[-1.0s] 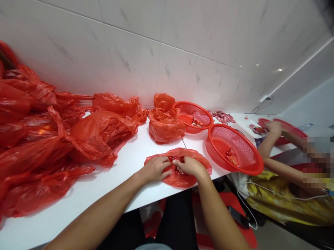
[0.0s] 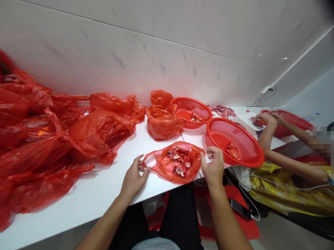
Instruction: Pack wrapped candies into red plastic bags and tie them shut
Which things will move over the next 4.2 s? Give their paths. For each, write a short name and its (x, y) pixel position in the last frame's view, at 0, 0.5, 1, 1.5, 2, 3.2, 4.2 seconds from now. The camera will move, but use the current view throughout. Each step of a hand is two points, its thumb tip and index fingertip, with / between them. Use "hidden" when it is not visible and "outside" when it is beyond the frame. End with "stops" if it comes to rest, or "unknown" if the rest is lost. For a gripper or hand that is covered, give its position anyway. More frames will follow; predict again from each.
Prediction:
red plastic bag: (176, 162) (176, 163) (184, 161) (206, 238) (208, 218) (173, 229) (182, 205)
left hand: (149, 166)/(144, 155) (152, 168)/(150, 162) (146, 155)/(147, 161) (185, 202)/(190, 186) (213, 232)/(218, 237) (183, 193)/(186, 206) (149, 190)/(149, 195)
right hand: (203, 154)/(204, 151) (196, 160)/(201, 160) (236, 177)/(227, 183) outside/(229, 228) (185, 232)/(183, 211) (183, 208)/(172, 203) (214, 202)/(207, 219)

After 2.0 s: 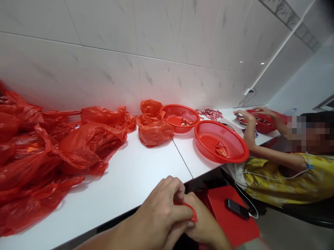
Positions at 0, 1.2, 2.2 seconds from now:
red plastic bag: (190, 212) (160, 229) (170, 205)
left hand: (191, 222)/(195, 226) (169, 193)/(173, 206) (137, 194)/(138, 199)
right hand: (170, 228)/(170, 211) (171, 208)/(160, 205) (199, 199)/(196, 217)

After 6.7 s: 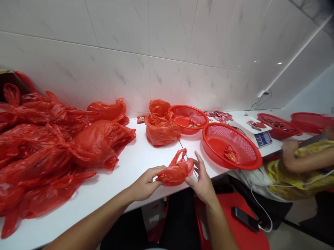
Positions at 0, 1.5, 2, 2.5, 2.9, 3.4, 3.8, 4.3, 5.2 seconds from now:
red plastic bag: (175, 172) (168, 166) (169, 170) (168, 173) (169, 173) (166, 172) (161, 168) (160, 170) (177, 203)
handful of wrapped candies: (231, 154) (231, 154) (231, 154) (231, 154) (230, 153) (239, 131) (160, 170) (165, 172) (159, 193)
left hand: (169, 180)/(176, 176) (157, 180)/(157, 175) (165, 181)/(162, 182) (160, 171)/(152, 168) (159, 171)/(153, 168) (159, 170)/(152, 169) (157, 170)/(154, 168) (140, 197)/(145, 196) (126, 185)/(125, 160)
right hand: (186, 175)/(195, 155) (197, 183)/(192, 181) (173, 177)/(174, 171) (222, 149)/(223, 139) (223, 151)/(224, 151) (232, 131)/(235, 130) (172, 177)/(161, 176) (183, 166)/(183, 160) unknown

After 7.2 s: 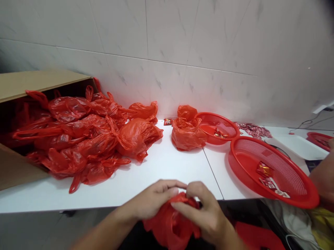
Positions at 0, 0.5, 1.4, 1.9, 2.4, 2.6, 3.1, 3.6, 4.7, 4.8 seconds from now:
red plastic bag: (172, 222) (179, 161) (170, 189) (80, 102) stops
red plastic bag: (142, 111) (142, 111) (142, 111) (142, 111) (142, 111) (142, 111) (160, 86) (176, 155) (194, 173) (196, 178)
left hand: (182, 190)/(191, 191) (164, 147)/(163, 147) (176, 180)/(175, 177) (103, 132)/(97, 129) (181, 152)/(182, 151) (175, 125)/(173, 123) (167, 100)/(162, 97) (172, 167)/(177, 165) (191, 200)/(192, 200) (184, 190)/(191, 191)
right hand: (179, 205)/(182, 206) (202, 163)/(197, 162) (182, 186)/(182, 182) (215, 190)/(218, 187) (212, 179)/(212, 182) (212, 177)/(211, 182) (211, 177)/(210, 181) (217, 176)/(215, 169) (234, 183)/(250, 203) (236, 185)/(256, 205)

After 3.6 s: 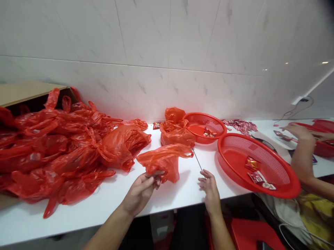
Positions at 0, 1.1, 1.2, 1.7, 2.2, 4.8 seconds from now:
red plastic bag: (164, 161) (184, 178) (185, 184) (183, 183) (187, 178) (174, 179)
handful of wrapped candies: (256, 172) (256, 172) (256, 172) (256, 172) (256, 172) (251, 155)
left hand: (153, 177)/(160, 174) (177, 209)/(179, 209) (169, 200)/(176, 200) (164, 183)/(167, 182) (182, 196)/(190, 195) (151, 186)/(168, 164)
right hand: (205, 179)/(203, 171) (217, 186)/(233, 206) (219, 188)/(240, 207) (213, 189)/(234, 208) (214, 196)/(224, 215) (245, 145)/(249, 148)

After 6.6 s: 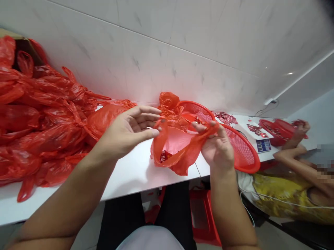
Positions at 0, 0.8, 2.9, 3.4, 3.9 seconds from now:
red plastic bag: (175, 147) (177, 180) hidden hidden (10, 68)
left hand: (162, 134)/(159, 116) (185, 184)/(184, 149) unknown
right hand: (212, 135)/(201, 123) (179, 163)/(175, 170) (172, 177)/(171, 175) stops

